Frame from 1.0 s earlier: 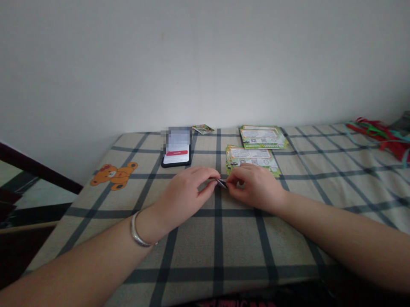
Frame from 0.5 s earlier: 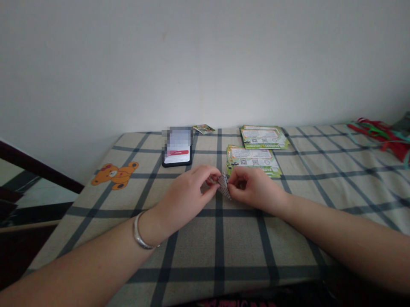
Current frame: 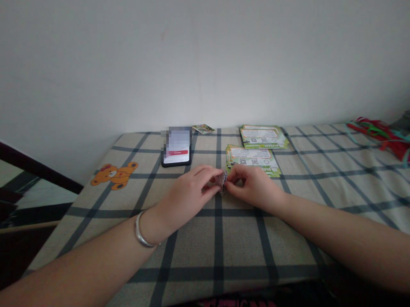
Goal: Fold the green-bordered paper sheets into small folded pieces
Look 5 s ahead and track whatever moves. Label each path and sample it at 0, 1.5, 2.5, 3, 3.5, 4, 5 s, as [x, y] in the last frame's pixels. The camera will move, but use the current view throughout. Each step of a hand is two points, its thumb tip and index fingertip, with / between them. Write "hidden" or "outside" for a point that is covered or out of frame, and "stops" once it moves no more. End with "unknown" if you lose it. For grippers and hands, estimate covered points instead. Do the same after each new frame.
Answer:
left hand: [216, 187]/[223, 174] [216, 185]/[219, 176] [215, 188]/[224, 174] [216, 186]/[217, 171] [215, 185]/[216, 173] [216, 184]/[217, 176] [217, 185]/[219, 186]
right hand: [227, 185]/[229, 185] [227, 181]/[221, 178] [227, 188]/[223, 186] [228, 184]/[225, 183] [225, 185]/[220, 175] [225, 182]/[224, 179] [226, 183]/[223, 186]

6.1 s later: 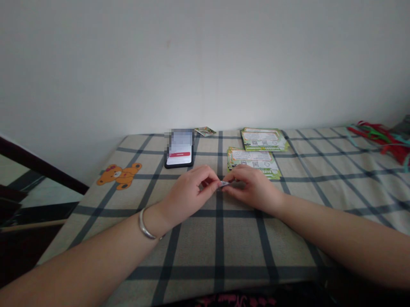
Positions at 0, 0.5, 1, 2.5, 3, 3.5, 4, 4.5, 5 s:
left hand: [217, 182]/[218, 187] [216, 183]/[216, 184] [212, 181]/[212, 184] [219, 186]/[219, 187] [218, 186]/[220, 187] [217, 190]/[219, 190] [223, 189]/[222, 182] [219, 187]/[220, 190] [216, 185]/[218, 187]
right hand: [224, 188]/[225, 187] [229, 182]/[227, 183] [228, 181]/[229, 180] [226, 186]/[225, 187] [228, 187]/[224, 187] [227, 191]/[224, 193] [227, 189]/[225, 189] [228, 187]/[225, 188] [230, 188]/[228, 186]

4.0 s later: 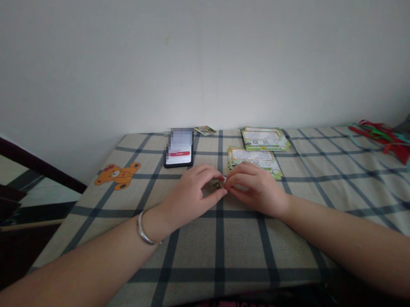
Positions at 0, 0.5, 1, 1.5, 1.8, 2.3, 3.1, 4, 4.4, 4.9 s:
small folded green-bordered paper: [221, 183] [222, 180] [223, 179] [223, 178] [223, 176] [224, 179] [224, 191] [226, 190] [227, 189] [226, 193]
left hand: [224, 189]/[223, 183] [220, 187]/[220, 191] [217, 185]/[218, 187] [215, 184]/[220, 177] [211, 178]/[216, 171] [217, 180]/[219, 174] [221, 187]/[223, 190] [222, 192]/[222, 193] [220, 193]/[220, 194] [220, 197]/[219, 192]
right hand: [228, 189]/[226, 190] [229, 188]/[226, 189] [231, 188]/[229, 187] [234, 182]/[233, 179] [236, 176]/[237, 174] [235, 181]/[231, 182] [230, 190]/[228, 191] [230, 189]/[230, 191] [234, 193]/[237, 187] [232, 199]/[236, 194]

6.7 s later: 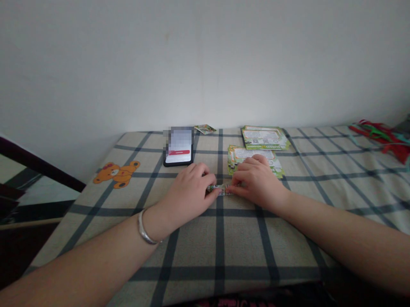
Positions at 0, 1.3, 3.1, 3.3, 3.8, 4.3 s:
left hand: [219, 189]/[212, 187] [211, 196]/[221, 197] [203, 199]/[214, 198] [199, 203]/[212, 195] [200, 200]/[206, 195] [202, 200]/[208, 197]
right hand: [226, 190]/[237, 188] [236, 198]/[234, 200] [244, 196]/[235, 199] [245, 195]/[236, 197] [242, 197]/[237, 199] [243, 187]/[237, 189]

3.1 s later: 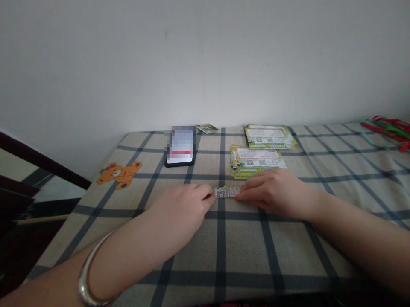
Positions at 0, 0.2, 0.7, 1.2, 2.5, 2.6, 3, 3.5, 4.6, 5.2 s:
small folded green-bordered paper: [225, 192] [224, 192] [223, 192] [224, 191] [225, 191] [225, 190] [230, 172] [243, 134] [216, 128] [216, 128]
left hand: [203, 203]/[215, 202] [198, 207]/[213, 198] [200, 204]/[206, 199] [202, 204]/[208, 201] [213, 194]/[215, 191] [212, 194]/[213, 189] [208, 189]/[209, 174] [208, 192]/[208, 188] stops
right hand: [247, 200]/[237, 203] [248, 200]/[238, 201] [245, 202]/[239, 203] [246, 191]/[239, 192] [237, 194]/[236, 193] [237, 196]/[236, 192] [245, 176]/[242, 176] [250, 138]/[250, 140] [245, 151]/[243, 150] [249, 172]/[241, 167]

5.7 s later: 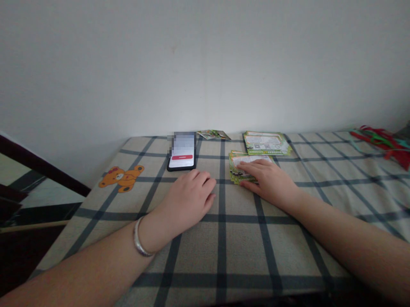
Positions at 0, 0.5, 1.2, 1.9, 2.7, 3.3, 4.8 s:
green-bordered paper sheet: [250, 169] [236, 180] [229, 187] [227, 189] [226, 190] [227, 192] [232, 191]
left hand: [212, 194]/[213, 189] [213, 192]/[219, 174] [220, 208]/[218, 180] [222, 206]/[221, 185] [222, 210]/[220, 189] [221, 199]/[220, 177] [220, 197]/[219, 175]
right hand: [241, 182]/[237, 167] [238, 207]/[226, 193] [245, 221]/[230, 192] [239, 217]/[224, 188] [242, 224]/[225, 189] [245, 212]/[237, 211] [238, 187]/[241, 183]

